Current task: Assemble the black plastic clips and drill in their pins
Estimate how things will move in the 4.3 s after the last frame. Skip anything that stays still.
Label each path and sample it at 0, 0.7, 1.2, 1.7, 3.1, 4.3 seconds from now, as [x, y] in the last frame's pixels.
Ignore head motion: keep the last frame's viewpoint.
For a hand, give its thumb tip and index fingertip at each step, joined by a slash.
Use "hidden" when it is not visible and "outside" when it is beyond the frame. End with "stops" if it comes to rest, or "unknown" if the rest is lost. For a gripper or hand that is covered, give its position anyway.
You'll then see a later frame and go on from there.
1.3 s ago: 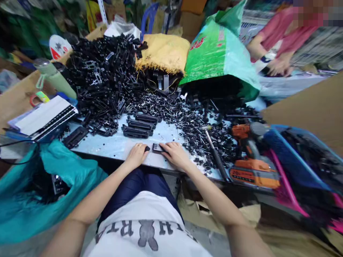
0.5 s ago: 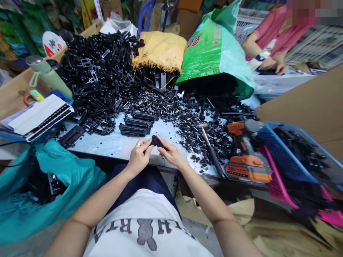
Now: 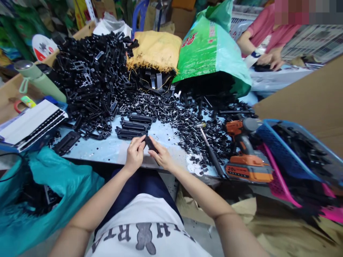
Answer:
black plastic clip lever: [145, 140] [138, 153] [137, 154] [138, 153] [140, 159] [147, 156]
black plastic clip cover: [152, 146] [151, 154] [151, 158] [156, 157] [150, 153] [154, 158]
black plastic clip base: hidden [186, 107] [162, 163] [163, 160] [164, 163] [156, 166]
left hand: [142, 144]/[146, 137] [155, 157]/[157, 150] [161, 169]/[158, 154] [164, 164]/[160, 152] [137, 152]/[141, 147] [145, 160]/[144, 149]
right hand: [149, 151]/[148, 137] [185, 117]/[188, 114] [165, 166]/[169, 163] [165, 163]/[170, 160] [164, 152]/[165, 153] [161, 166]/[158, 155]

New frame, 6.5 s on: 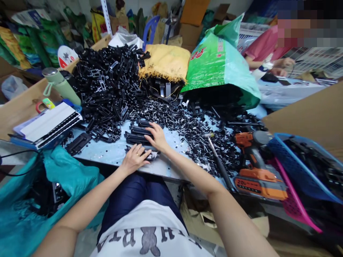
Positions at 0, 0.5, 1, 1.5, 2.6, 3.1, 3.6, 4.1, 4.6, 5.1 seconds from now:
black plastic clip lever: [137, 151] [135, 142] [133, 145] stops
black plastic clip cover: [147, 153] [146, 143] [142, 146] stops
black plastic clip base: [148, 156] [146, 146] [140, 149] stops
black plastic clip lever: hidden hidden [123, 110] [150, 152] [171, 167] [169, 162] [163, 160] [165, 164] stops
black plastic clip cover: hidden hidden [160, 95] [168, 164] [175, 171] [180, 163] [174, 161] [175, 166] [177, 165] [180, 167]
black plastic clip base: hidden hidden hidden hidden hidden hidden [227, 117] [175, 172] [174, 168] [174, 166]
left hand: [150, 164]/[152, 153] [148, 146]/[150, 134] [124, 113]/[125, 112] [146, 154]/[153, 148] [159, 160]/[161, 151] [157, 162]/[166, 159] [162, 163]/[164, 159] [164, 163]/[167, 158] [168, 172]/[165, 156] [168, 170]/[165, 158]
right hand: [145, 139]/[145, 132] [150, 115]/[150, 110] [162, 103]/[165, 96] [175, 161]/[167, 159] [163, 161]/[158, 149] [215, 121]/[219, 118] [211, 124]/[211, 125] [176, 176]/[178, 171] [176, 171]/[179, 167] [176, 169]/[180, 165]

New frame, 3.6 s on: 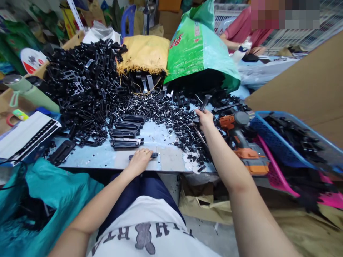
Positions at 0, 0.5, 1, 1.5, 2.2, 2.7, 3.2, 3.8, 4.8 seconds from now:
black plastic clip lever: [136, 156] [136, 161] [134, 161] [131, 163] [132, 170] [132, 170] [128, 174] [132, 167] [142, 204]
black plastic clip cover: [151, 155] [151, 160] [150, 159] [150, 161] [146, 167] [146, 167] [138, 165] [141, 160] [150, 202]
black plastic clip base: [205, 103] [160, 165] [157, 161] [156, 159] [164, 164] [165, 164] [165, 164] [165, 164] [154, 210]
left hand: [149, 158]/[152, 153] [151, 157]/[154, 151] [156, 166]/[151, 150] [155, 164]/[151, 153] [168, 149]/[167, 145] [133, 147]/[131, 147] [133, 155]/[131, 153] [133, 154]/[130, 151] [135, 220]/[147, 183]
right hand: [193, 112]/[194, 112] [163, 168]/[166, 163] [162, 164]/[166, 159] [162, 162]/[166, 157] [167, 161]/[172, 158] [177, 141]/[177, 139] [158, 149]/[160, 150] [157, 161]/[155, 158] [148, 170]/[137, 156]

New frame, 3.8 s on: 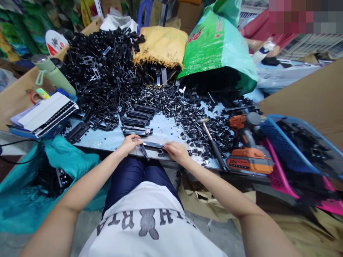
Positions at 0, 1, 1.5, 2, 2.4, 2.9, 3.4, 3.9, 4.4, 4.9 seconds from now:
orange and grey cordless drill: [249, 136] [249, 136] [248, 132] [247, 128] [164, 93] [146, 90] [140, 97] [136, 108] [128, 116] [134, 119]
bunch of assembled black clips: [138, 120] [138, 120] [135, 126] [133, 132] stops
black plastic clip lever: [144, 151] [156, 179] [123, 138] [123, 139] [123, 139] [123, 139] hidden hidden hidden hidden
black plastic clip cover: [153, 146] [165, 177] [135, 139] [135, 140] hidden hidden hidden hidden hidden hidden
black plastic clip base: [166, 155] [166, 185] [135, 143] [135, 144] hidden hidden hidden hidden hidden hidden
left hand: [143, 142]/[140, 139] [150, 189]/[161, 163] [149, 137]/[142, 122] [155, 125]/[149, 114] [159, 124]/[152, 112] [158, 125]/[152, 112] [157, 128]/[151, 115] [152, 135]/[148, 123] [151, 134]/[147, 124] [148, 133]/[142, 123]
right hand: [165, 150]/[164, 148] [161, 153]/[151, 140] unknown

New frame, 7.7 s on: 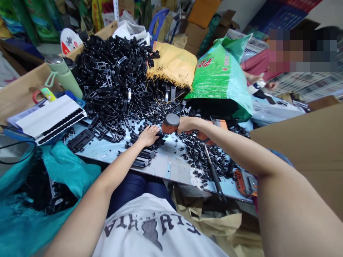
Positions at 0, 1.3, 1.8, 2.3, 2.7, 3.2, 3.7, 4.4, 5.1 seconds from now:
orange and grey cordless drill: hidden [176, 138] [176, 144] [178, 159] [242, 165] [241, 162] stops
bunch of assembled black clips: [142, 148] [142, 148] [142, 148] [142, 148] [142, 148] [142, 148] [144, 145] [141, 155] [44, 199]
left hand: [159, 137]/[160, 129] [151, 167]/[150, 149] [146, 169]/[147, 153] [147, 167]/[148, 150] [148, 166]/[148, 162] [127, 161]/[125, 157] [132, 166]/[129, 165] [134, 159]/[135, 155] [7, 203]/[30, 202]

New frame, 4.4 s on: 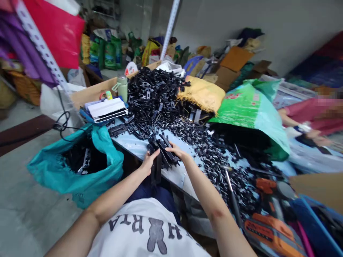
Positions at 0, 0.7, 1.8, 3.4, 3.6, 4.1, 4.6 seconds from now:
yellow woven sack: [202, 94] [202, 94] [202, 94] [209, 90] [204, 93] stops
bunch of assembled black clips: [161, 153] [84, 160] hidden hidden hidden hidden hidden
black plastic clip lever: hidden hidden [152, 130] [161, 150] [162, 149] [161, 148] [160, 151]
left hand: [159, 148]/[158, 148] [72, 148]/[79, 156] [154, 130]/[152, 131] [154, 152]/[157, 150] [156, 151]/[158, 149] [157, 151]/[157, 150] [158, 153]/[157, 149]
right hand: [162, 147]/[161, 141] [85, 160]/[92, 155] [174, 149]/[172, 150] [223, 97]/[221, 102] [214, 96]/[217, 95] [199, 123]/[202, 121] [202, 121]/[206, 118]

